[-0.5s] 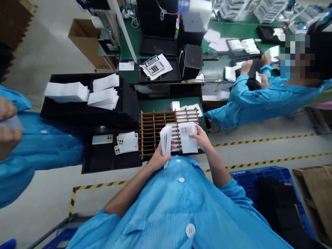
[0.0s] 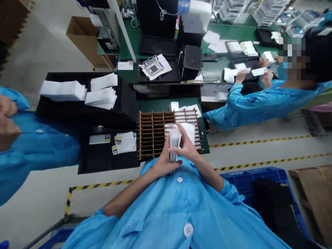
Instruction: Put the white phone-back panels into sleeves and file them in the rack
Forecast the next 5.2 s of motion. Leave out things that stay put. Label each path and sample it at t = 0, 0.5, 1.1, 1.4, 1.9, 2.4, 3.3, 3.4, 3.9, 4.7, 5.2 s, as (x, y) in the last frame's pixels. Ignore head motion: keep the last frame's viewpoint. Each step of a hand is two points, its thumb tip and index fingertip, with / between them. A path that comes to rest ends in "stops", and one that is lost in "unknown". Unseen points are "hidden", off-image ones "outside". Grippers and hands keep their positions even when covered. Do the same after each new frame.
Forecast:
stack of white sleeved panels: (175, 144) (181, 139) (178, 147) (177, 153) (182, 151) (178, 151) (174, 117) (174, 117) (171, 118) (168, 122) (168, 122)
left hand: (181, 162)/(173, 135) (177, 158)/(178, 137) (169, 160)/(176, 160) (164, 164)/(176, 149) (158, 160)/(162, 151) (156, 156)/(161, 149) (162, 124)/(163, 118) (165, 123)/(167, 119) (167, 122)/(167, 123) (165, 121)/(166, 123) (164, 122)/(165, 124)
right hand: (171, 151)/(176, 122) (163, 155)/(188, 120) (180, 152)/(177, 130) (182, 153)/(177, 148) (191, 153)/(189, 144) (190, 156)/(187, 145) (181, 118)/(180, 116) (181, 118)/(180, 116) (176, 118)/(174, 117) (174, 120)/(173, 122) (172, 121)/(172, 124)

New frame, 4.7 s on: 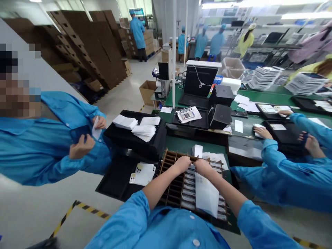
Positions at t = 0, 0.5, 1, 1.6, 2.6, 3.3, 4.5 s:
thin stack of white sleeved panels: (207, 194) (207, 194) (207, 194) (210, 183) (207, 196) (207, 196) (187, 209)
left hand: (189, 165)/(189, 167) (187, 165)/(187, 167) (191, 164)/(191, 165) (211, 200)/(200, 175) (211, 209)/(202, 177) (209, 222)/(204, 184) (179, 179)/(185, 187)
right hand: (197, 167)/(196, 168) (196, 167)/(195, 169) (201, 166)/(198, 164) (206, 187)/(213, 174) (201, 192)/(203, 174) (194, 189)/(201, 173) (191, 201)/(187, 187)

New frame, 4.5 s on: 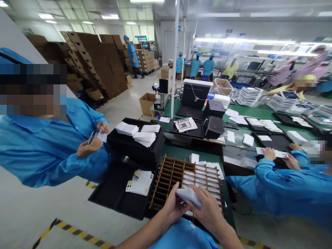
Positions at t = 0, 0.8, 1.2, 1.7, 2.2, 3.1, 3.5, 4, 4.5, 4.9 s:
thin stack of white sleeved panels: (189, 197) (198, 167) (193, 166) (189, 168) (194, 166) (193, 167) stops
left hand: (178, 182)/(184, 189) (179, 177)/(179, 178) (183, 170)/(186, 167) (185, 169)/(187, 170) (187, 166)/(188, 163) (189, 166)/(190, 169) (187, 167)/(188, 172) (186, 166)/(186, 168) (181, 173)/(177, 163) (180, 173)/(182, 162)
right hand: (191, 200)/(187, 186) (203, 172)/(201, 168) (200, 168)/(198, 167) (194, 166)/(191, 167) (200, 173)/(198, 163) (196, 170)/(193, 167) (194, 169)/(193, 171) (194, 167)/(193, 169) (227, 178)/(226, 177) (219, 171)/(223, 168)

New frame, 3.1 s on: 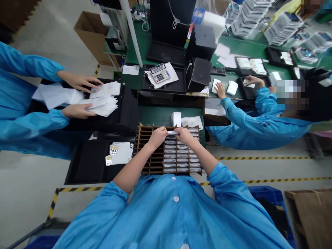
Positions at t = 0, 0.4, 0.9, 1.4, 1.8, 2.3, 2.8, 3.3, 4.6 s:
stack of white sleeved panels: hidden hidden hidden (201, 122) (197, 121) (199, 121) (217, 133) (192, 173) (172, 182)
left hand: (168, 133)/(169, 136) (166, 134)/(167, 138) (165, 132)/(165, 134) (159, 141)/(155, 132) (159, 141)/(159, 131) (158, 142)/(158, 130) (204, 140)/(192, 125) (193, 165)/(183, 147) (177, 170)/(170, 149)
right hand: (176, 135)/(173, 133) (174, 135)/(173, 136) (174, 133)/(173, 134) (204, 132)/(203, 130) (197, 124)/(201, 121) (197, 124)/(199, 123) (217, 140)/(206, 137) (193, 179)/(192, 168) (179, 189)/(180, 174)

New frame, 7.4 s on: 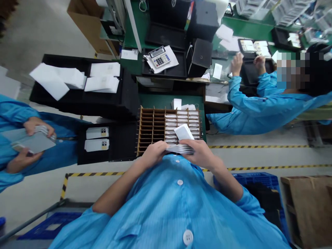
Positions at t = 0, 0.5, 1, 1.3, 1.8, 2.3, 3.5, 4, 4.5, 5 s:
stack of white sleeved panels: (179, 148) (174, 109) (172, 105) (172, 108) (169, 109) (170, 109) (170, 112) hidden hidden hidden
left hand: (168, 151)/(171, 152) (166, 112)/(167, 114) (167, 110)/(168, 110) (168, 112)/(167, 113) (166, 111)/(166, 112) (166, 111)/(168, 111) (165, 111)/(164, 111) (162, 130)/(158, 122) stops
right hand: (181, 155)/(175, 145) (180, 111)/(177, 108) (178, 106)/(176, 104) (176, 109)/(174, 108) (173, 110)/(170, 109) (175, 110)/(174, 110) (188, 107)/(186, 106) (201, 130)/(203, 128) (195, 128)/(197, 127) (200, 127)/(200, 126)

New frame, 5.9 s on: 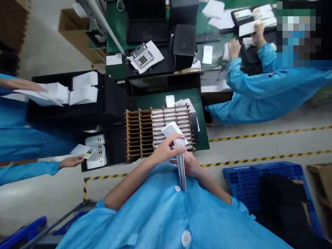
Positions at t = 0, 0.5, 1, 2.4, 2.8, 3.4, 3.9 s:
stack of white sleeved panels: (181, 163) (155, 165) (157, 151) (143, 173) (145, 144) (147, 149) (144, 153)
left hand: (185, 147)/(185, 138) (158, 149)/(159, 129) (152, 144)/(151, 130) (140, 164)/(153, 156) (139, 151)/(142, 143) (141, 154)/(144, 154) (139, 154)/(142, 155)
right hand: (182, 157)/(172, 150) (148, 174)/(155, 151) (161, 162)/(161, 151) (145, 146)/(149, 124) (146, 150)/(146, 143) (149, 152)/(148, 150) (148, 154)/(147, 154)

